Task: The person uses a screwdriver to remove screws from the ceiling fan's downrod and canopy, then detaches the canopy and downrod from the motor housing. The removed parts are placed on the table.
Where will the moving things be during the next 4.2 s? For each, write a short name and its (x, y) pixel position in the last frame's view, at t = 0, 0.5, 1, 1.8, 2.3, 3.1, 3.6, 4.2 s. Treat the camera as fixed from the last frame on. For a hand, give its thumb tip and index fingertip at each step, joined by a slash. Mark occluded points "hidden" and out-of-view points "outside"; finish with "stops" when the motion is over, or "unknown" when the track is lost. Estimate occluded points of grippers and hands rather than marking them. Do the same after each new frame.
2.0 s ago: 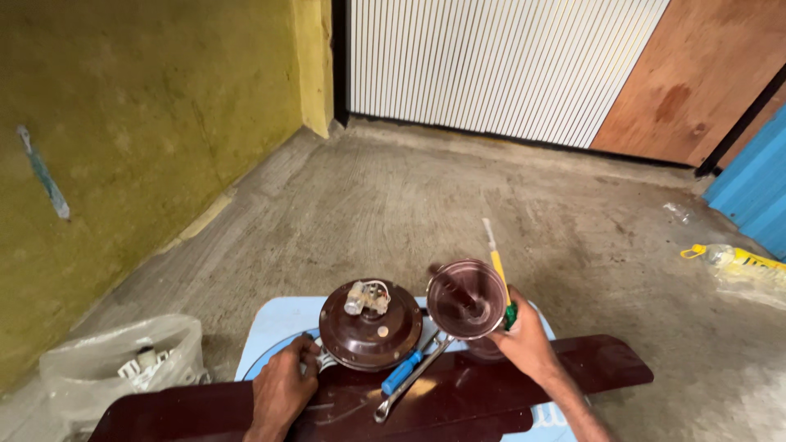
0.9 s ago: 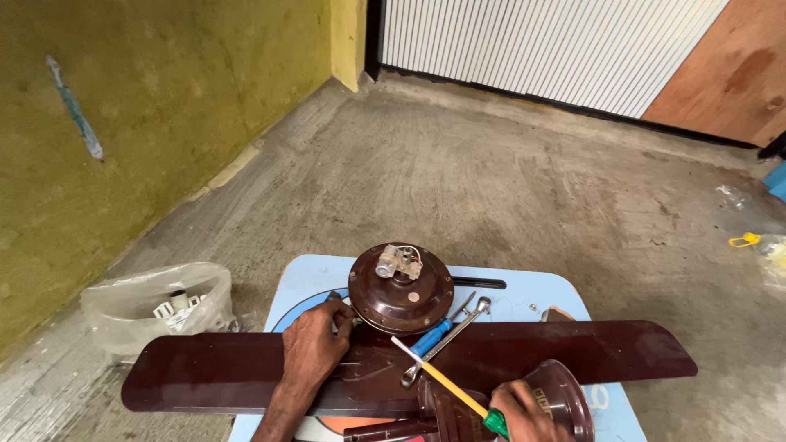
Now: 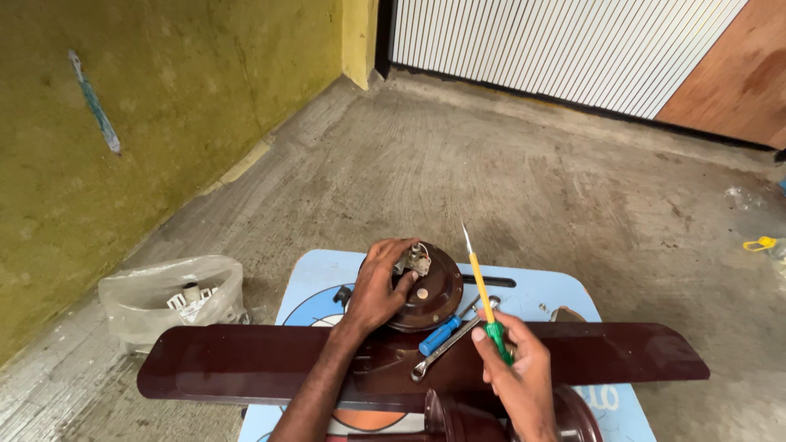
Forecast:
green-handled screwdriver with yellow shaft: (485, 301) (527, 298) (639, 314) (544, 321) (541, 318) (530, 222) (497, 305) (466, 352)
maroon downrod with attached canopy: (570, 419) (537, 433) (531, 393) (495, 311) (496, 306) (451, 267) (389, 241) (343, 241)
maroon canopy cup: (459, 421) (468, 437) (441, 417) (442, 352) (442, 349) (437, 357) (419, 322) (375, 318)
left hand: (417, 279)/(416, 237) outside/(435, 363) (434, 422)/(415, 358) (409, 305)/(429, 367) (405, 326)/(415, 319) (430, 303)/(452, 293) (402, 284)/(400, 261) (370, 281)/(349, 256)
right hand: (475, 334)/(479, 314) (516, 329)/(521, 311) (628, 348)/(628, 330) (518, 319)/(525, 327) (520, 316)/(522, 324) (495, 268)/(504, 244) (490, 323)/(480, 289) (496, 389)/(482, 347)

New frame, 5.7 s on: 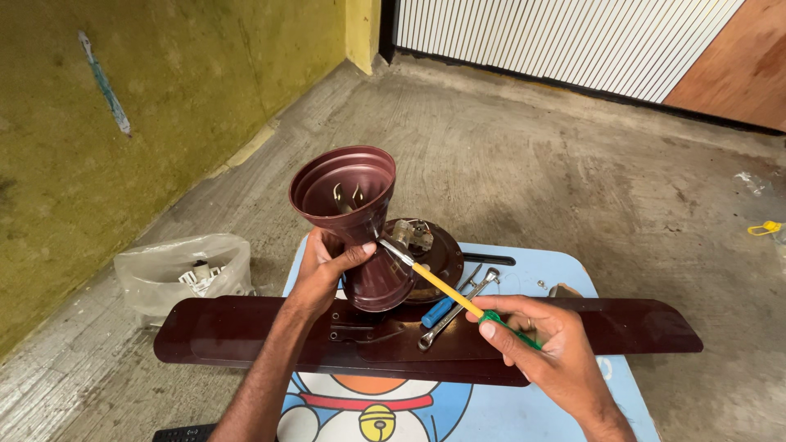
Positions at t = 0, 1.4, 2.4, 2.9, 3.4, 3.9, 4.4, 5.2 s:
green-handled screwdriver with yellow shaft: (462, 301) (480, 290) (462, 284) (460, 285) (465, 279) (467, 279) (461, 278) (454, 279)
maroon downrod with attached canopy: (348, 207) (380, 191) (358, 192) (358, 191) (365, 189) (373, 190) (371, 192) (356, 189)
left hand: (371, 251)/(367, 230) (384, 239)/(360, 204) (377, 236)/(372, 214) (380, 238)/(377, 221) (376, 234)/(367, 213) (380, 237)/(374, 212) (381, 238)/(381, 213) (369, 235)/(385, 233)
right hand: (486, 328)/(475, 299) (509, 314)/(494, 295) (486, 297)/(470, 290) (483, 301)/(467, 290) (484, 298)/(477, 269) (489, 291)/(482, 291) (480, 290)/(481, 274) (471, 292)/(473, 279)

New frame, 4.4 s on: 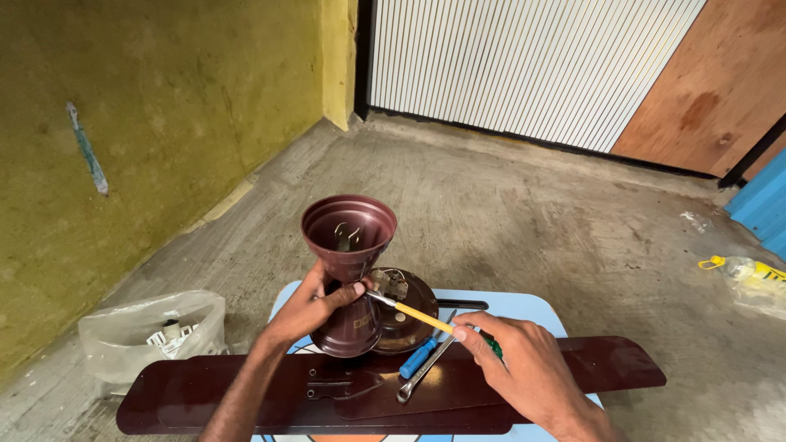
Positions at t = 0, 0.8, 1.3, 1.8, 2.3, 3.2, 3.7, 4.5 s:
maroon downrod with attached canopy: (349, 246) (334, 243) (329, 245) (333, 245) (335, 246) (333, 246) (334, 246) (339, 247)
maroon canopy cup: (348, 327) (350, 336) stops
left hand: (360, 289)/(358, 265) (348, 287)/(363, 284) (339, 286)/(360, 290) (341, 288)/(361, 290) (340, 288)/(361, 290) stops
right hand: (455, 335)/(455, 319) (447, 337)/(449, 324) (447, 359)/(452, 328) (452, 358)/(452, 334) (460, 357)/(458, 340) (453, 348)/(456, 330) (455, 356)/(461, 333) (450, 355)/(456, 326)

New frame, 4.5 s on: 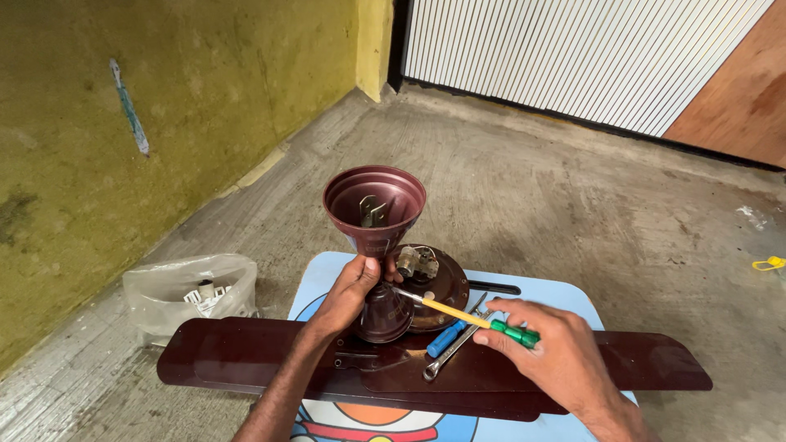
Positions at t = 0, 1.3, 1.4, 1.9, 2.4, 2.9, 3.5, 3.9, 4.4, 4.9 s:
green-handled screwdriver with yellow shaft: (465, 317) (461, 311) (462, 309) (461, 306) (458, 311) (513, 321) (486, 345) stops
maroon downrod with attached canopy: (375, 219) (366, 216) (365, 215) (365, 216) (362, 217) (270, 240) (277, 260) (278, 258) (273, 263) (256, 266)
maroon canopy cup: (382, 313) (381, 312) (383, 312) (382, 313) (381, 314) (369, 317) (374, 344) (372, 349) (385, 356) (476, 358)
left hand: (374, 257)/(393, 270) (369, 254)/(389, 268) (368, 254)/(389, 268) (368, 254)/(389, 271) (366, 255)/(386, 271) (304, 276)/(334, 274) (300, 291)/(338, 289) (300, 290)/(339, 289) (301, 297)/(334, 294) (289, 294)/(315, 287)
right hand: (482, 336)/(490, 308) (479, 330)/(490, 300) (479, 334)/(491, 302) (481, 328)/(490, 295) (479, 331)/(488, 310) (522, 349)/(533, 336) (485, 358)/(503, 344) (447, 346)/(458, 322) (394, 376)/(410, 318) (481, 379)/(503, 314)

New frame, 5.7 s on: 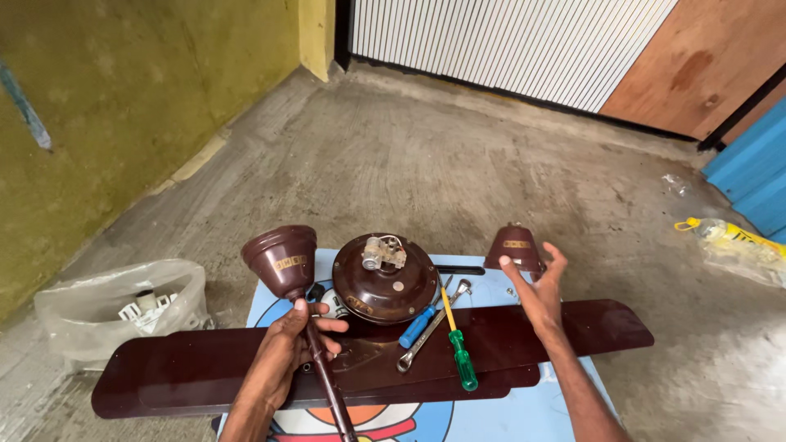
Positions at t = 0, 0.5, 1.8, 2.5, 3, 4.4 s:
green-handled screwdriver with yellow shaft: (453, 329) (453, 329) (450, 334) (406, 247) (392, 184) (408, 199)
maroon downrod with attached canopy: (286, 269) (299, 263) (337, 193) (337, 210) (327, 214) (324, 217)
maroon canopy cup: (515, 249) (503, 275) (502, 267) stops
left hand: (299, 298)/(329, 311) (312, 299)/(342, 311) (333, 220)/(331, 220) (339, 239)/(348, 234) (336, 242)/(348, 242) (333, 237)/(347, 246)
right hand: (509, 265)/(549, 250) (488, 295)/(528, 254) (438, 307)/(446, 298) (414, 223)/(404, 198) (393, 197)/(385, 195) (376, 215)/(373, 213)

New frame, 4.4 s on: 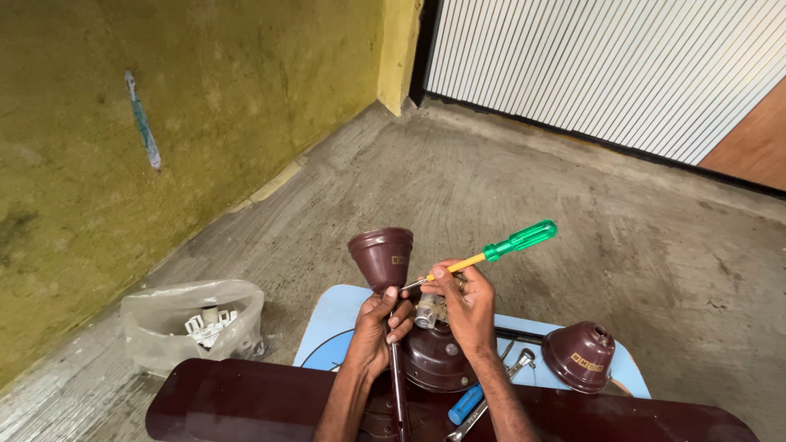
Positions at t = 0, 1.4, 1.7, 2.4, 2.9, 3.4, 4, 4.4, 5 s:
right hand: (439, 270)/(436, 266) (438, 275)/(446, 243) (444, 271)/(441, 263) (448, 271)/(454, 245) (452, 263)/(469, 257) (454, 273)/(466, 249) (450, 280)/(461, 253) (451, 277)/(458, 262) (443, 278)/(460, 244)

